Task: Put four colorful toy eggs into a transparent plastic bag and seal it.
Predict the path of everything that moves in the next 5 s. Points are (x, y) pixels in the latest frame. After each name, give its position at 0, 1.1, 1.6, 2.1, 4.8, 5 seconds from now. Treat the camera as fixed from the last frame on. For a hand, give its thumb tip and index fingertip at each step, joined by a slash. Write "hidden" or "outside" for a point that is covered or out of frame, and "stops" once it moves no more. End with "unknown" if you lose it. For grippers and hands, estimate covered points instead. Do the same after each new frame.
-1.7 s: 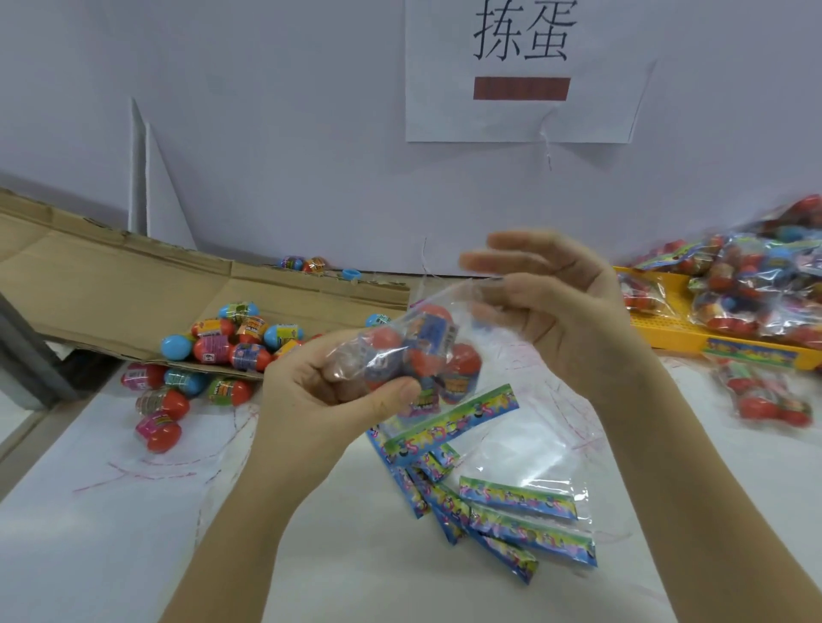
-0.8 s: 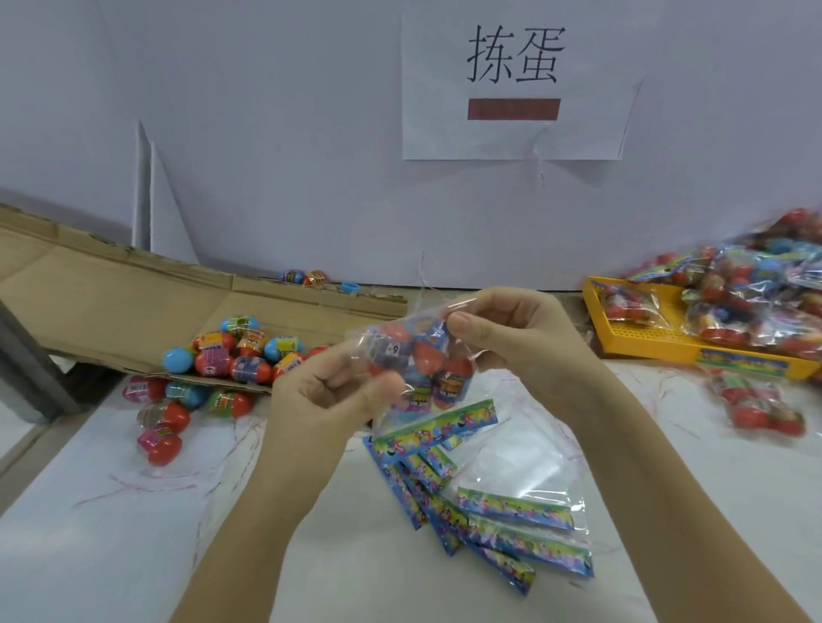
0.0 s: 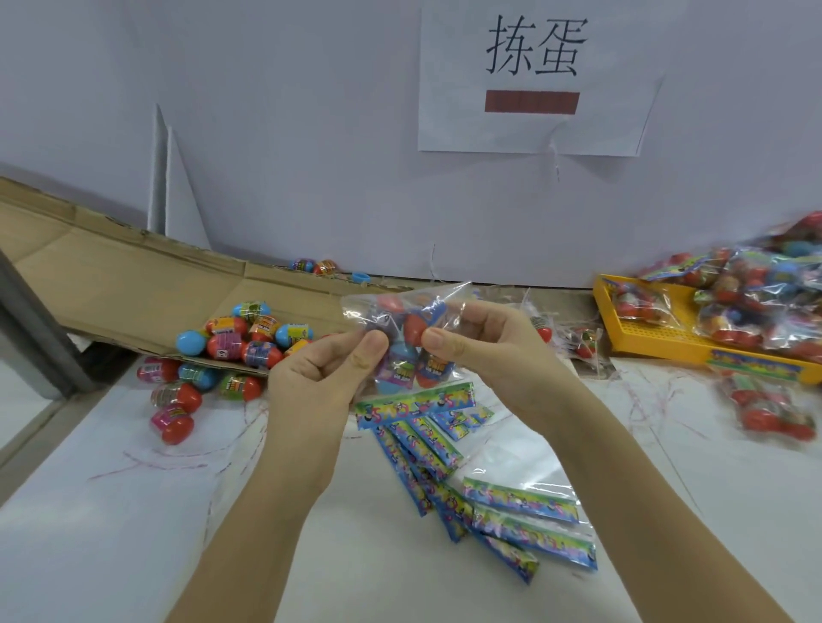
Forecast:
clear bag filled with toy eggs: (406, 347) (396, 331) (395, 333) (386, 328) hidden hidden
clear plastic bag with colorful header: (524, 468) (524, 468) (524, 468) (524, 468) hidden (498, 456)
left hand: (384, 342)/(393, 328) (340, 313)/(395, 327) (368, 364)/(389, 340) (388, 354)/(391, 334) unknown
right hand: (418, 339)/(408, 319) (426, 368)/(424, 357) (419, 326)/(408, 330) (411, 347)/(407, 312) unknown

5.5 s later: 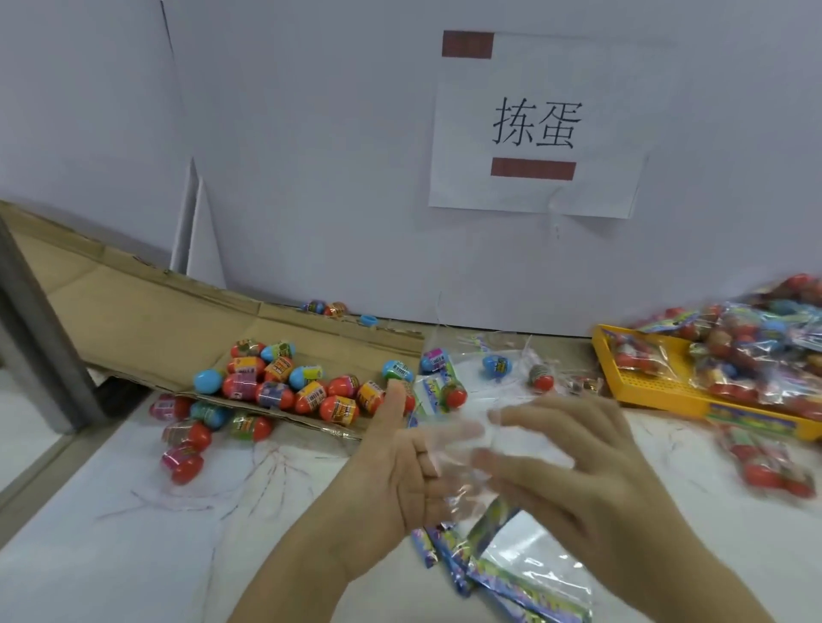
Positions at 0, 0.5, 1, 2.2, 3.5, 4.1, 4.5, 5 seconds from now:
clear plastic bag with colorful header: (465, 475) (430, 451) (398, 416) (433, 446) (406, 396) (402, 388) (403, 379) (411, 416)
red toy egg with green label: (453, 394) (453, 394) (453, 394) (516, 298) (442, 350) (415, 379) (395, 396) (391, 434)
left hand: (413, 374)/(492, 435) (446, 433)/(450, 421) (392, 403)/(393, 394) (457, 405)/(467, 378) (439, 430)/(414, 387) (432, 407)/(415, 344) (430, 409)/(410, 356) (391, 390)/(398, 375)
right hand: (494, 471)/(479, 455) (465, 444)/(456, 427) (451, 359)/(451, 348) (557, 296)/(489, 308) (449, 327)/(435, 330) (414, 380)/(423, 359) (385, 379)/(391, 386) (400, 430)/(396, 399)

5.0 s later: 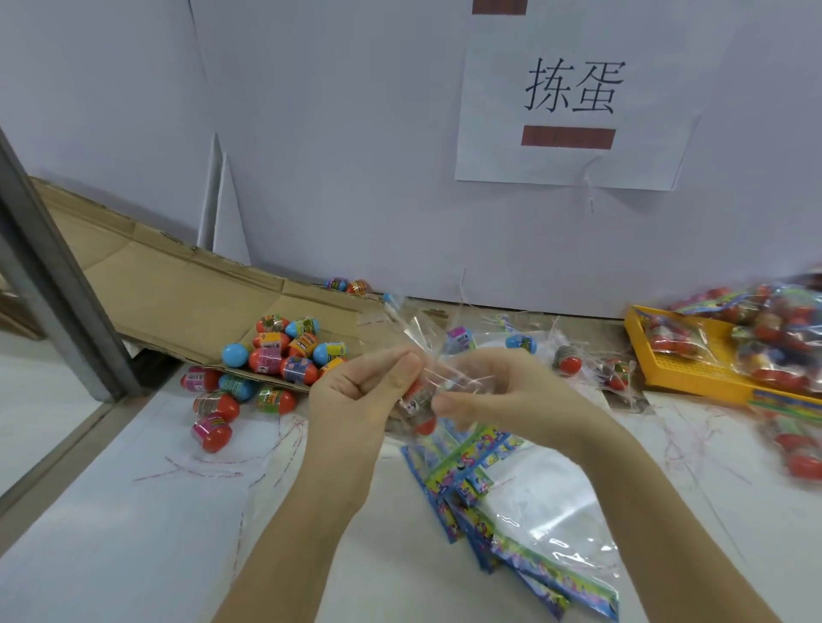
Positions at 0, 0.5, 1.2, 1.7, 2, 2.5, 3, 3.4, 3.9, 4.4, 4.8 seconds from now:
clear plastic bag with colorful header: (437, 392) (424, 374) (372, 344) (370, 335) (409, 341) (447, 361) (453, 363) (448, 357) (457, 347) (439, 339) (433, 338)
red toy egg with green label: (417, 409) (414, 400) (365, 367) (357, 359) (382, 373) (420, 372) (420, 370) (422, 369) (423, 371) (420, 382) (405, 359)
blue toy egg with green label: (418, 348) (418, 348) (418, 348) (426, 330) (488, 272) (499, 254) (495, 274) (460, 329) (452, 351) (454, 372) (445, 359)
left hand: (417, 365)/(424, 350) (418, 364)/(428, 362) (377, 354)/(383, 338) (360, 336)/(376, 341) (394, 354)/(397, 347) (441, 376)/(437, 340) (440, 379)/(427, 325) (443, 383)/(430, 332) (455, 370)/(442, 329) (418, 357)/(417, 328) (428, 360)/(435, 334)
right hand: (426, 406)/(420, 376) (433, 394)/(422, 382) (467, 311)/(466, 307) (424, 334)/(424, 320) (506, 260)/(487, 238) (521, 239)/(521, 240) (496, 261)/(504, 256) (472, 313)/(459, 310) (453, 336)/(462, 255) (412, 345)/(422, 284) (445, 340)/(432, 332)

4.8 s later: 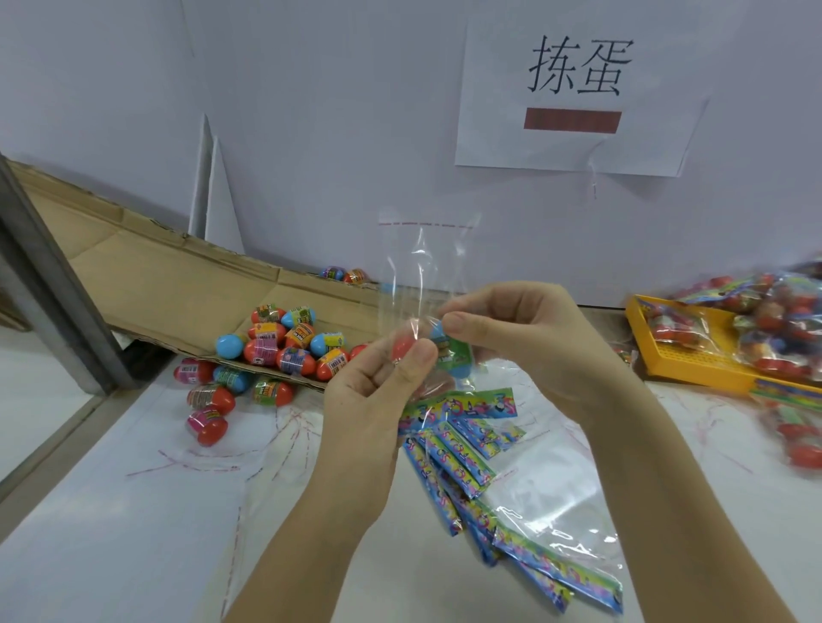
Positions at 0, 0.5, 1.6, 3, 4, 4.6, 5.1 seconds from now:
clear plastic bag with colorful header: (437, 328) (410, 339) (429, 359) (365, 356) (401, 351) (424, 362) (417, 362)
red toy egg with green label: (407, 349) (387, 374) (401, 392) (349, 380) (369, 377) (382, 389) (380, 387)
blue toy egg with green label: (451, 349) (431, 365) (437, 375) (382, 367) (409, 384) (429, 397) (430, 391)
red toy egg with orange and white label: hidden hidden (462, 294) (335, 336) (382, 345) (401, 358) (390, 354)
red toy egg with orange label: hidden hidden hidden hidden (493, 234) (442, 304) (439, 331)
left hand: (432, 351)/(438, 324) (456, 369)/(437, 329) (457, 402)/(446, 363) (388, 339)/(392, 334) (420, 354)/(421, 345) (453, 369)/(430, 367) (444, 365)/(438, 364)
right hand: (449, 330)/(435, 322) (433, 338)/(422, 295) (452, 315)/(453, 287) (523, 257)/(510, 247) (487, 254)/(500, 198) (433, 324)/(437, 285) (446, 303)/(435, 304)

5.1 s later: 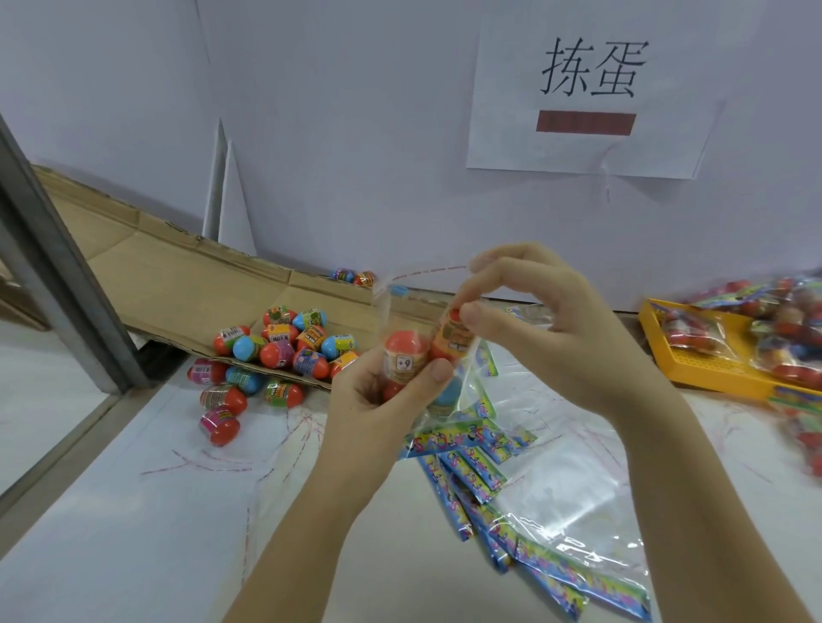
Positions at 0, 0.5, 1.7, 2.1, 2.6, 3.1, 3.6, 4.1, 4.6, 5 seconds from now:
clear plastic bag with colorful header: (430, 366) (442, 370) (421, 372) (424, 377) (435, 388) (432, 420) (435, 425) (389, 403) (366, 394) (412, 395)
red toy egg with green label: (393, 390) (401, 398) (406, 409) (405, 416) (418, 429) (418, 443) (391, 439) (369, 437) (349, 428) (389, 436)
blue toy egg with green label: (444, 396) (451, 405) (440, 396) (443, 404) (458, 416) (446, 438) (446, 448) (407, 430) (385, 415) (429, 429)
red toy egg with orange and white label: (403, 357) (414, 359) (403, 357) (401, 362) (408, 373) (419, 397) (434, 406) (377, 384) (353, 378) (393, 381)
red toy egg with orange label: (453, 335) (461, 344) (433, 351) (438, 354) (441, 361) (430, 367) (419, 372) (410, 377) (380, 367) (429, 373)
left hand: (458, 369)/(451, 368) (471, 378)/(467, 359) (387, 331)/(406, 314) (377, 331)/(386, 302) (364, 329)/(380, 309) (393, 345)/(385, 304) (409, 358)/(396, 309) (347, 333)/(352, 309) (313, 333)/(318, 311) (360, 332)/(369, 304)
right hand: (460, 307)/(449, 308) (466, 345)/(452, 320) (415, 322)/(420, 317) (430, 317)/(435, 330) (429, 312)/(433, 299) (397, 322)/(389, 311) (430, 307)/(423, 320) (531, 305)/(527, 305) (576, 382)/(559, 357) (456, 328)/(436, 317)

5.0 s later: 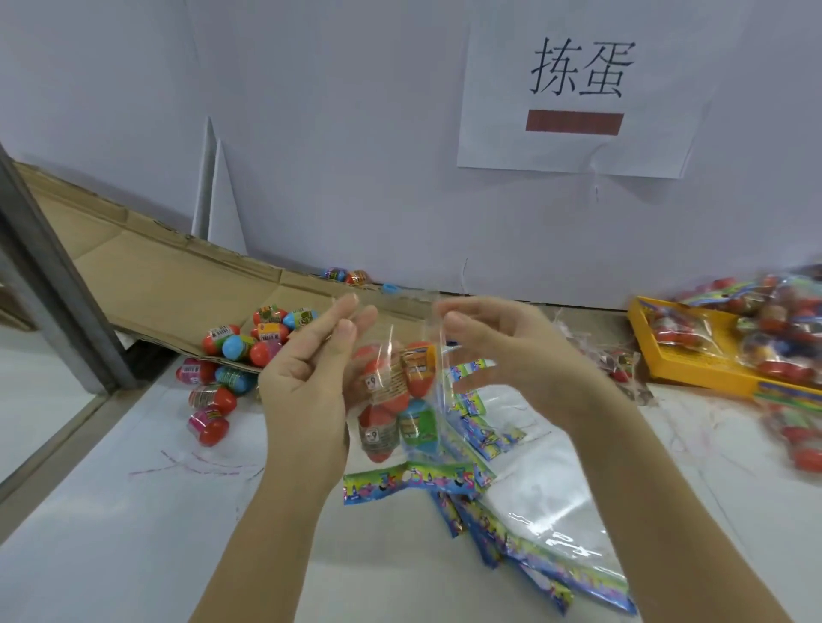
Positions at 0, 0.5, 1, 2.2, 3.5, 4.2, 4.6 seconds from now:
clear plastic bag with colorful header: (401, 392) (424, 369) (415, 365) (405, 377) (410, 392) (418, 398) (420, 404)
red toy egg with green label: (378, 433) (401, 410) (397, 401) (387, 410) (385, 415) (392, 418) (392, 424)
blue toy egg with green label: (417, 425) (442, 394) (435, 397) (430, 405) (430, 406) (435, 410) (436, 418)
red toy egg with orange and white label: (381, 378) (398, 349) (393, 340) (383, 357) (384, 356) (396, 358) (394, 366)
red toy egg with orange label: (417, 370) (436, 342) (432, 339) (420, 348) (423, 347) (438, 350) (441, 363)
left hand: (349, 329)/(357, 302) (428, 383)/(415, 343) (360, 325)/(384, 333) (356, 324)/(366, 316) (362, 326)/(368, 309) (366, 341)/(371, 345) (358, 376)/(366, 372)
right hand: (442, 324)/(425, 315) (455, 304)/(444, 294) (462, 302)/(450, 293) (456, 329)/(444, 321) (458, 331)/(443, 303) (474, 343)/(480, 318) (481, 361)/(493, 334)

